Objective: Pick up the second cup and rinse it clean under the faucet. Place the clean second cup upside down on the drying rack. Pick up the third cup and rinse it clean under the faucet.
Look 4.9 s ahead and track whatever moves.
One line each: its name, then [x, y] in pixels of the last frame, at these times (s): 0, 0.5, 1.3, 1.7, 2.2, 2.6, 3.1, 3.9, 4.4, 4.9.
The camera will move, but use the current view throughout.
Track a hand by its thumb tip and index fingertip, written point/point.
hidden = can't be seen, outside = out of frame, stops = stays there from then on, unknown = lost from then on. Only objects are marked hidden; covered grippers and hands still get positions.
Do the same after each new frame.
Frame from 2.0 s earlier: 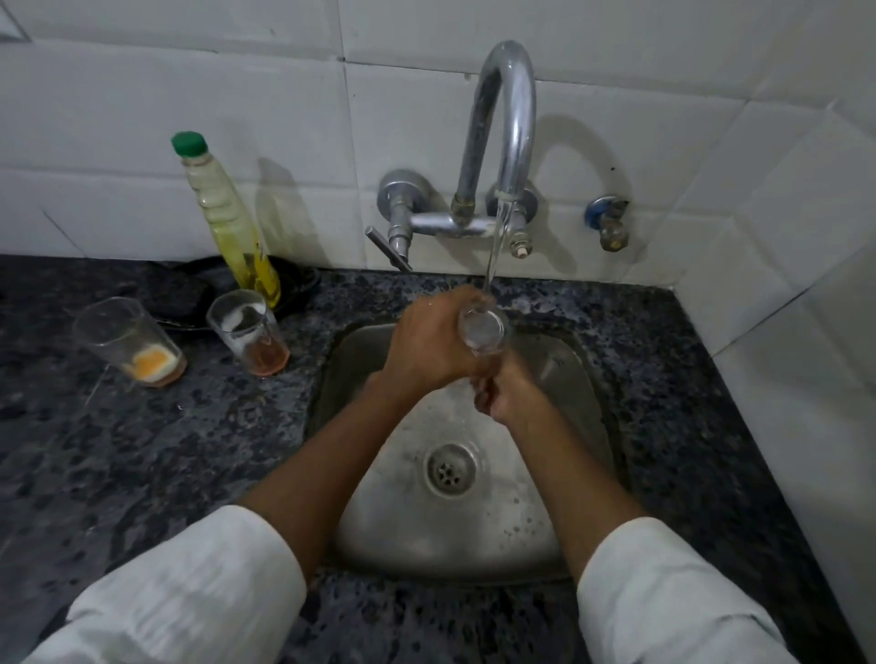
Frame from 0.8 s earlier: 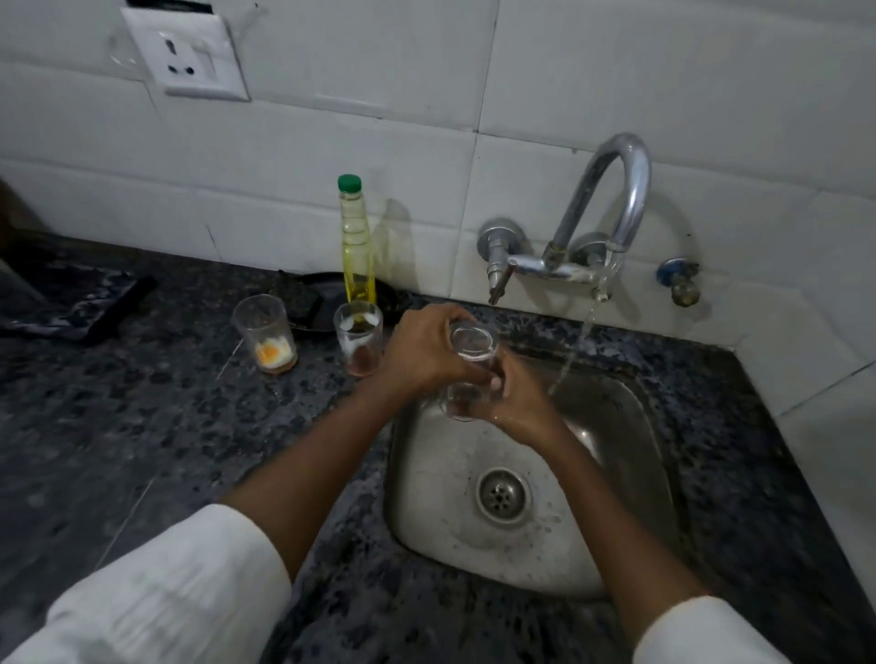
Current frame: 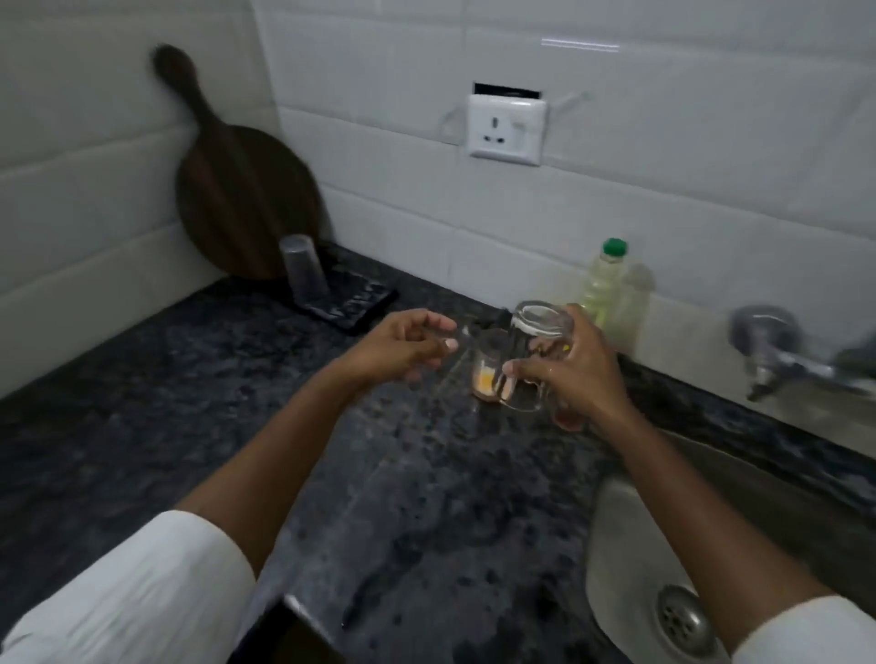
clear thick-bottomed drinking glass: [532, 355] [341, 236] [334, 252] [334, 252] [334, 252] [334, 252] hidden hidden hidden hidden
clear faceted drinking glass: [568, 412] [568, 412] [568, 412] [568, 412] [568, 412] [581, 390] [743, 461] [830, 490] [857, 509] [801, 498]
left hand: [455, 346]/[455, 334] [297, 262]/[298, 254] [305, 264]/[307, 258] [412, 275]/[411, 269] [562, 328]/[559, 318] [554, 325]/[554, 316] [722, 353]/[714, 365] [763, 354]/[769, 393] [755, 395]/[765, 422] [787, 477]/[818, 508]
right hand: [501, 367]/[540, 327] [317, 245]/[347, 221] [337, 256]/[355, 235] [426, 276]/[435, 267] [581, 360]/[603, 344] [545, 395]/[583, 382] [705, 465]/[755, 454] [797, 499]/[864, 490] [818, 513]/outside [866, 515]/outside

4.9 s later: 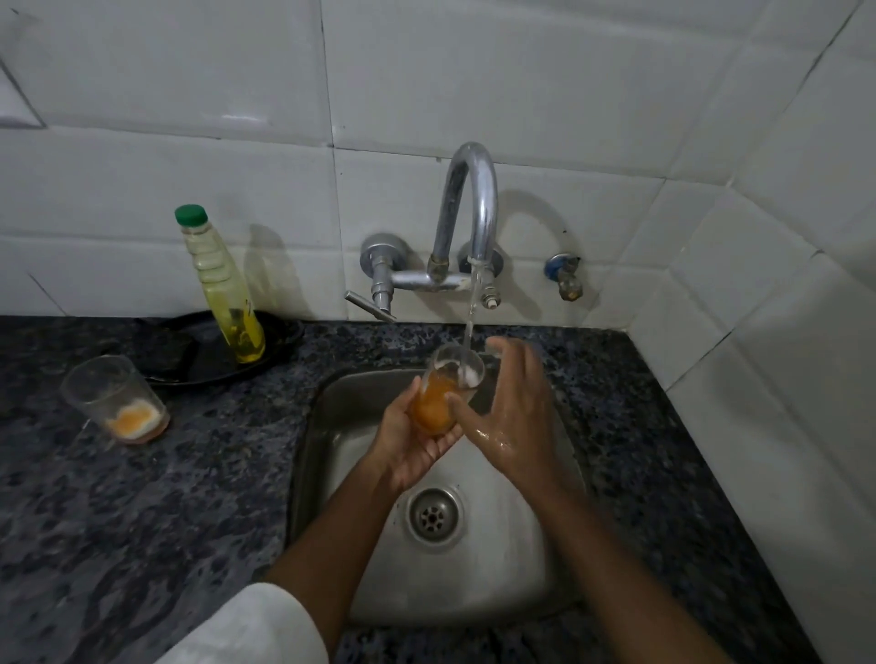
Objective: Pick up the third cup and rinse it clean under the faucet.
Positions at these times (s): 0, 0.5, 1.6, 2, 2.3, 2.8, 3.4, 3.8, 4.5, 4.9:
clear faceted drinking glass: [446, 387] [443, 369] [442, 365] [443, 378] [433, 382] [439, 373] [446, 371] stops
left hand: [421, 380]/[454, 391] [423, 352]/[447, 367] [424, 364]/[459, 369] [433, 376]/[446, 378] [454, 377]/[424, 366] [450, 364]/[416, 337] [427, 361]/[456, 374] [432, 357]/[457, 374] [429, 353]/[454, 374] [430, 365]/[453, 377]
right hand: [448, 395]/[481, 347] [429, 386]/[420, 396] [422, 376]/[428, 392] [428, 388]/[431, 407] [456, 377]/[443, 378] [465, 374]/[449, 374] [437, 390]/[435, 398] [429, 381]/[434, 388] [439, 395]/[439, 389] [437, 394]/[436, 406]

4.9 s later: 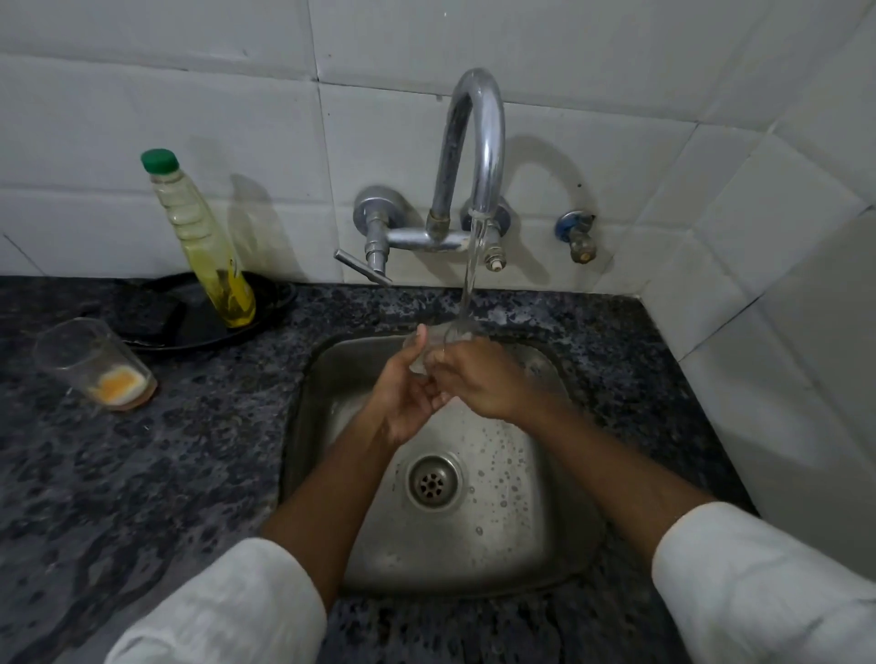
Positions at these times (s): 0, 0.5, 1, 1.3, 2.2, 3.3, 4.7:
clear faceted drinking glass: [446, 342] [442, 330] [440, 338] [440, 337] [448, 364] [456, 338] [324, 372]
left hand: [428, 332]/[453, 345] [427, 324]/[443, 334] [472, 350]/[431, 311] [462, 358]/[423, 316] [466, 395]/[473, 353] [495, 371]/[465, 331] [344, 392]/[326, 340]
right hand: [435, 364]/[434, 376] [424, 340]/[417, 359] [468, 354]/[449, 351] [479, 331]/[467, 335] [456, 335]/[457, 352] [455, 301]/[464, 331] [363, 239]/[365, 289]

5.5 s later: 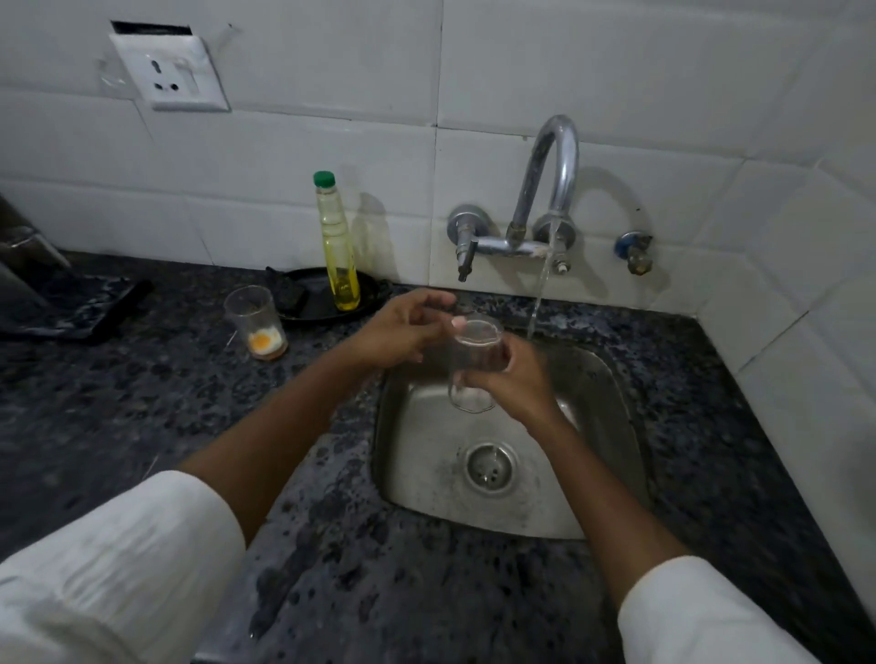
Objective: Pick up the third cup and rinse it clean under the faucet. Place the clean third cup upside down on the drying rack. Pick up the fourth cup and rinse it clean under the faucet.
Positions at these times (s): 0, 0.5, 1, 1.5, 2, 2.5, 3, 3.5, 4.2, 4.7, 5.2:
clear faceted drinking glass: [475, 364] [342, 329] [27, 287] [17, 282] [24, 279] [24, 279] [24, 279] hidden hidden hidden hidden
clear wide-mouthed drinking glass: [256, 323] [256, 323] [256, 323] [256, 323] [256, 323] [256, 323] [272, 319] [494, 344] [522, 331] [525, 326] [528, 327]
left hand: [465, 328]/[457, 307] [250, 306]/[255, 297] outside outside [2, 257]/[8, 251] [182, 262]/[188, 256] [195, 283]/[197, 277] [445, 245]/[439, 273] [477, 228]/[471, 260] [465, 226]/[463, 261] [461, 236]/[461, 267]
right hand: [452, 380]/[473, 351] [321, 351]/[340, 303] outside/[36, 267] outside/[22, 269] [74, 267]/[95, 249] [235, 330]/[289, 282] [239, 328]/[277, 304] [462, 353]/[498, 331] [493, 338]/[529, 316] [497, 331]/[532, 311] [501, 329]/[538, 316]

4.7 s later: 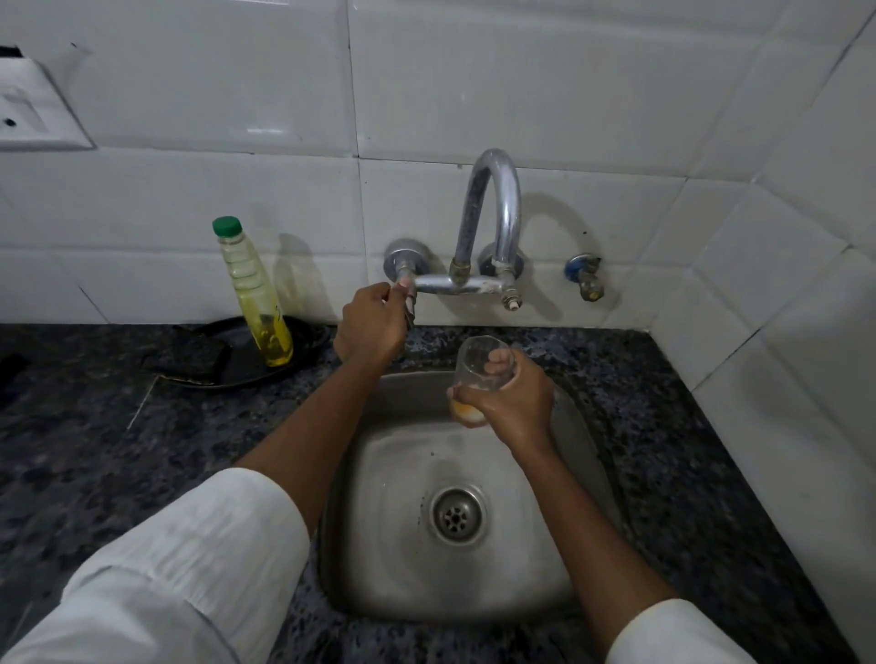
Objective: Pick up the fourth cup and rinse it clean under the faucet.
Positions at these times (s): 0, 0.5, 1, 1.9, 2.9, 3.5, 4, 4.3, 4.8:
left hand: [401, 273]/[403, 310] [397, 285]/[402, 318] [450, 384]/[485, 391] [448, 372]/[475, 376] [465, 360]/[486, 376] [472, 369]/[484, 374] [464, 373]/[494, 388] [475, 379]/[465, 380] [503, 394]/[467, 353]
right hand: [449, 391]/[486, 361] [453, 391]/[493, 369] [448, 397]/[486, 370] [445, 380]/[443, 400] [462, 412]/[450, 396] [475, 372]/[456, 386] [460, 419]/[468, 424] [492, 386]/[476, 391] [496, 398]/[480, 396]

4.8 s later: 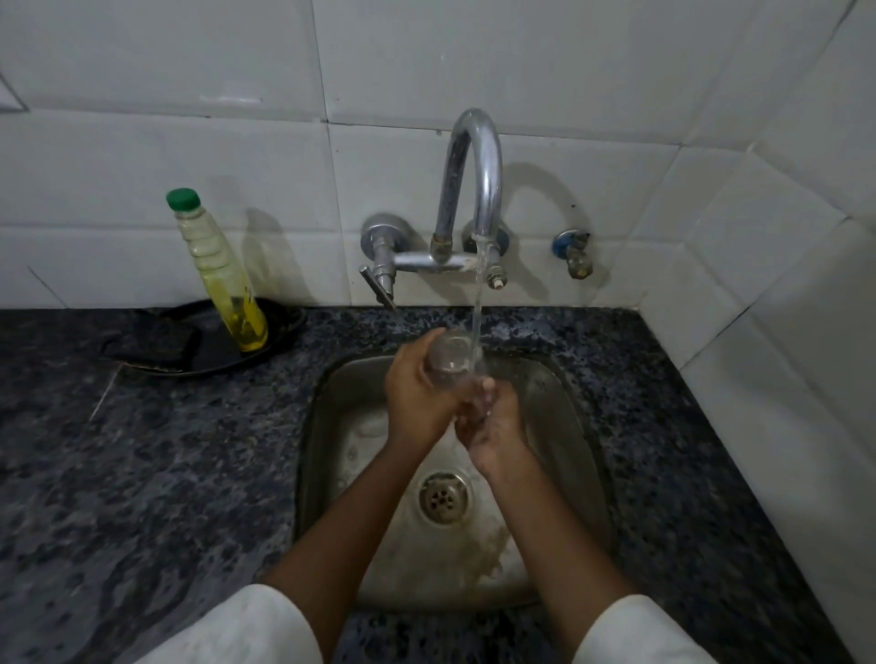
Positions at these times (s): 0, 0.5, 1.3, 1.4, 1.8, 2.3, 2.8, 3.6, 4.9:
clear wide-mouthed drinking glass: [457, 367] [456, 388] [453, 389] [460, 373] [467, 372] [454, 371] [463, 370] [463, 386] [475, 390]
left hand: [486, 378]/[449, 335] [440, 374]/[469, 388] [441, 358]/[473, 386] [444, 366]/[481, 379] [448, 360]/[477, 373] [439, 362]/[461, 370] [444, 354]/[479, 376] [487, 412]/[446, 369] [506, 416]/[490, 365]
right hand: [480, 381]/[463, 380] [443, 409]/[438, 411] [447, 414]/[449, 411] [439, 382]/[444, 394] [446, 374]/[450, 402] [441, 399]/[433, 401] [443, 393]/[450, 405] [492, 386]/[481, 394] [466, 342]/[474, 373]

